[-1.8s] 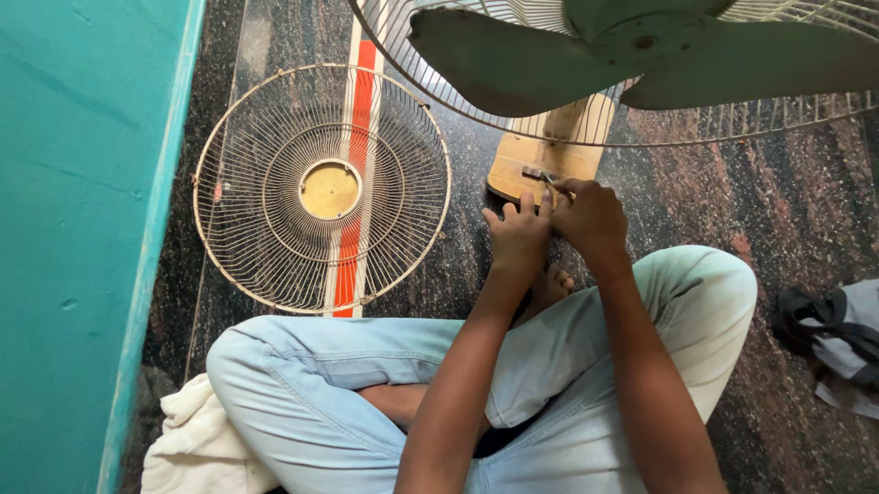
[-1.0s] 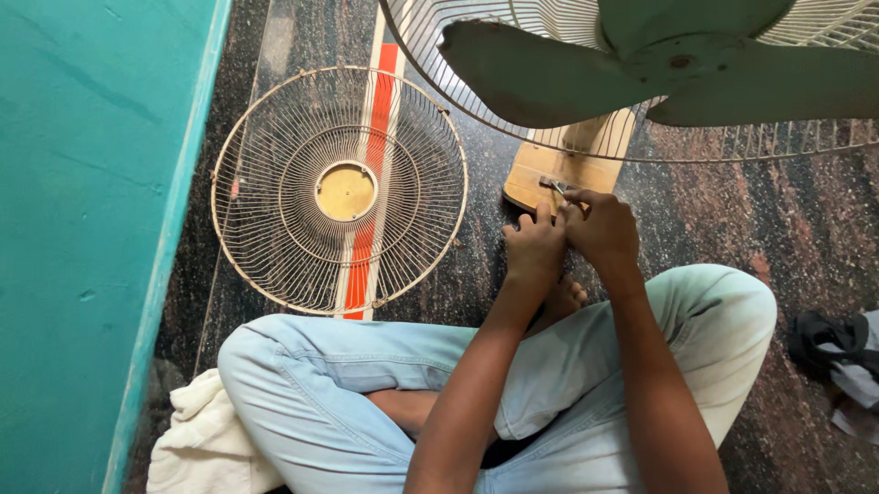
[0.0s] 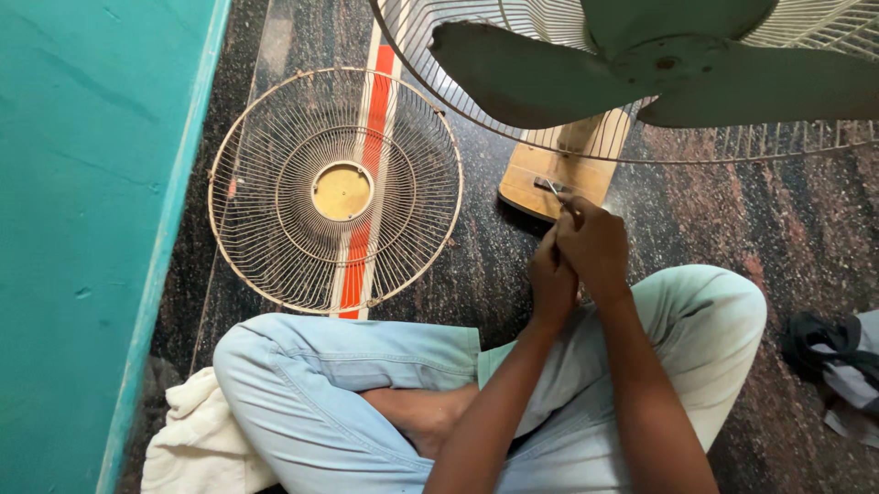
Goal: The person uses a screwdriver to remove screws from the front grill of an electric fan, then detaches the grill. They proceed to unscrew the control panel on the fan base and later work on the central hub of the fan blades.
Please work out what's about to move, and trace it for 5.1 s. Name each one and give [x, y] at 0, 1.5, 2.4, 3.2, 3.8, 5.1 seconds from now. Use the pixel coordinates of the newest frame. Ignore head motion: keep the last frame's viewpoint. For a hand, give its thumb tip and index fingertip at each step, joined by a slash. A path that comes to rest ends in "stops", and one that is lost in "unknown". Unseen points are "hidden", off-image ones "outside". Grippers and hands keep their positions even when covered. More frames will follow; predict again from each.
right hand: [566, 213]/[564, 196] [556, 219]/[558, 200] [562, 221]/[566, 204] [563, 220]/[568, 208] [569, 222]/[576, 207] [575, 224]/[582, 226]

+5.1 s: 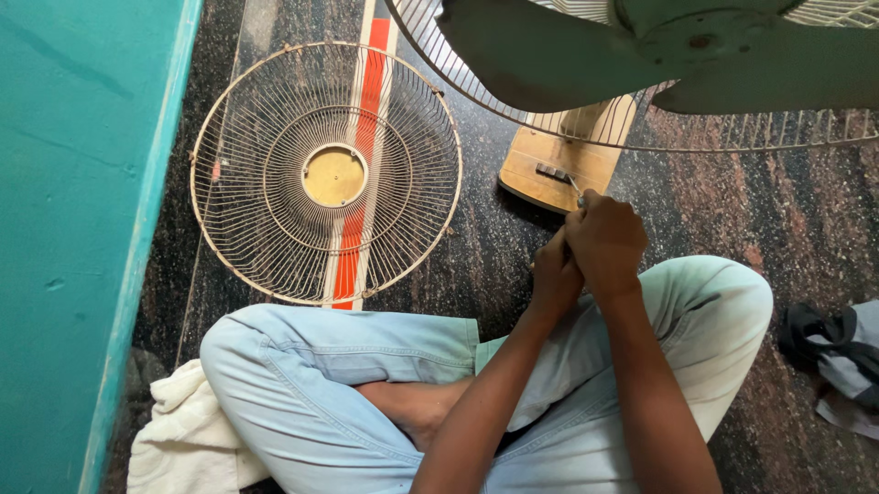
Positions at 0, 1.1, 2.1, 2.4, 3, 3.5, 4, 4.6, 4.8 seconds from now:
right hand: [579, 210]/[586, 211] [574, 211]/[581, 208] [567, 210]/[572, 191] [567, 208]/[571, 191] [566, 209]/[573, 197] [566, 208]/[574, 196] [569, 209]/[575, 191] [572, 210]/[579, 195] [576, 210]/[583, 203]

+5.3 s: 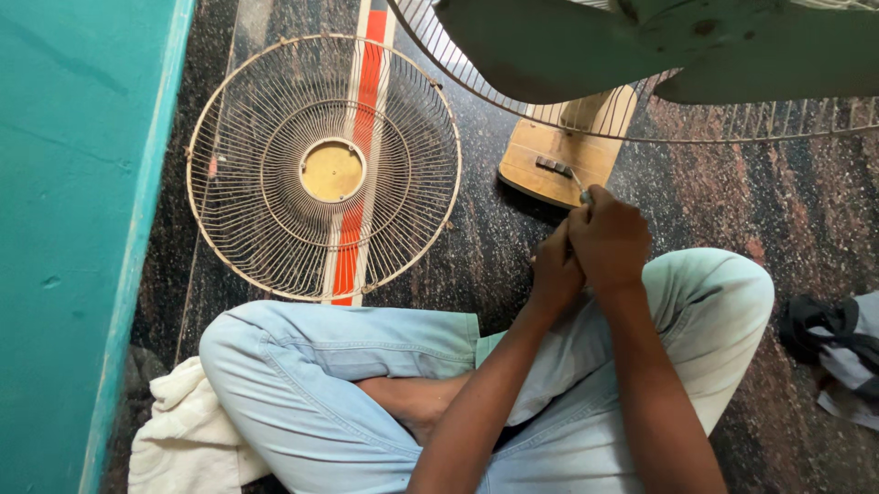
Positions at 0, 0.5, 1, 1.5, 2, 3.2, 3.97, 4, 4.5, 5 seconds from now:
yellow-handled screwdriver: [585, 198] [586, 202] [567, 195] [557, 189] [568, 194] [582, 198] [570, 193] [568, 194] [565, 194] [559, 192]
left hand: [586, 234]/[589, 214] [590, 239]/[592, 215] [583, 230]/[579, 208] [572, 226]/[571, 206] [581, 231]/[577, 209] [588, 234]/[586, 215] [582, 232]/[579, 211] stops
right hand: [583, 206]/[589, 206] [585, 211]/[592, 217] [567, 206]/[570, 188] [556, 199]/[565, 194] [568, 205]/[574, 188] [580, 207]/[588, 206] [570, 204]/[575, 190] [567, 204]/[573, 192] [567, 202]/[573, 194] [559, 200]/[565, 190]

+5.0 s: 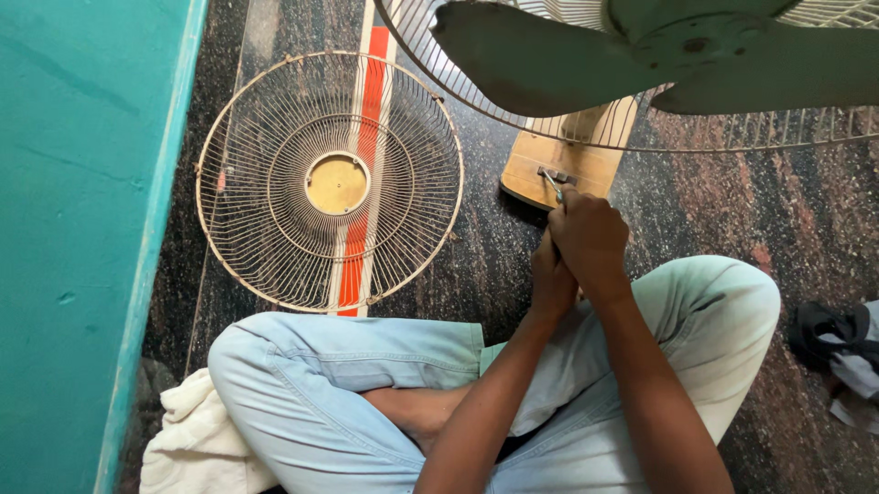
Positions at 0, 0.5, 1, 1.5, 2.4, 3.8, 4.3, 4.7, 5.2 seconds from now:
yellow-handled screwdriver: [560, 199] [571, 201] [570, 200] [573, 204] [580, 203] [580, 207] [576, 205] [578, 208] [570, 203]
right hand: [560, 207]/[566, 196] [570, 213]/[578, 199] [568, 212]/[575, 199] [570, 213]/[580, 214] [576, 214]/[583, 210] [579, 216]/[587, 215] [574, 215]/[580, 210] [575, 214]/[579, 204] [569, 214]/[573, 195]

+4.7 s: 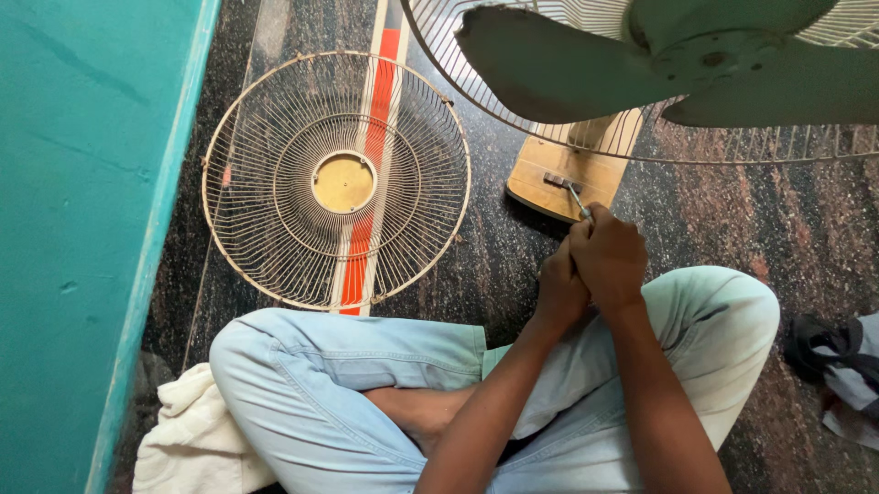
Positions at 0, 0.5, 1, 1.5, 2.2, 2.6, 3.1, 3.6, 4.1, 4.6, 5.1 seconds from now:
yellow-handled screwdriver: [586, 214] [579, 210] [576, 212] [568, 207] [595, 218] [596, 221] [592, 219] [597, 222] [598, 220] [592, 218] [584, 216]
right hand: [583, 221]/[588, 210] [578, 220]/[582, 202] [575, 220]/[581, 207] [567, 214]/[572, 204] [592, 227]/[599, 226] [595, 230]/[600, 224] [591, 228]/[597, 218] [594, 230]/[600, 222] [596, 229]/[600, 230] [593, 229]/[598, 217] [584, 225]/[589, 209]

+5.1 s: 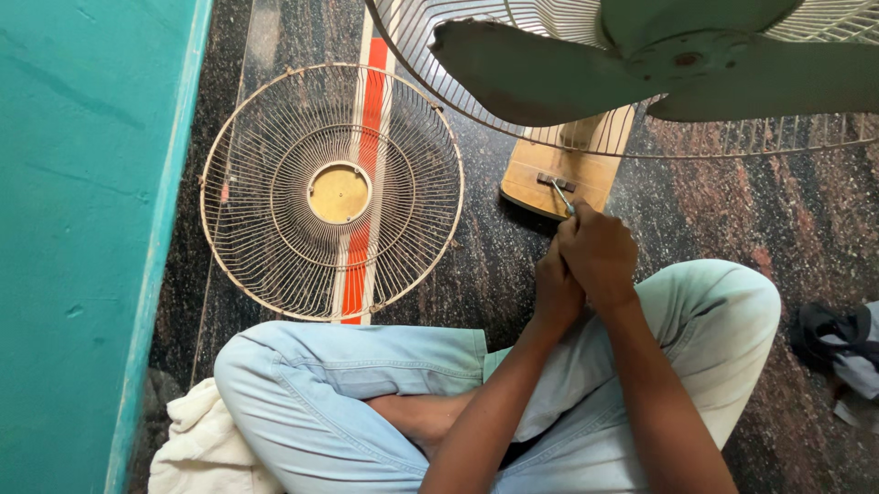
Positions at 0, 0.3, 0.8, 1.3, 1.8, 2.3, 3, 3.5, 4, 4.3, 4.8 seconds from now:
yellow-handled screwdriver: [570, 210] [567, 210] [591, 198] [694, 165] [672, 171] [661, 170] [654, 164] [678, 156] [696, 158] [732, 171] [763, 163]
left hand: [586, 244]/[580, 222] [583, 243]/[575, 221] [585, 239]/[595, 226] [592, 238]/[600, 228] stops
right hand: [570, 219]/[575, 202] [566, 218]/[572, 209] [592, 209]/[598, 177] [692, 191]/[711, 155] [671, 189]/[691, 157] [653, 192]/[680, 161] [661, 186]/[657, 148] [682, 173]/[690, 140] [698, 178]/[709, 150] [740, 185]/[746, 157] [763, 178]/[784, 144]

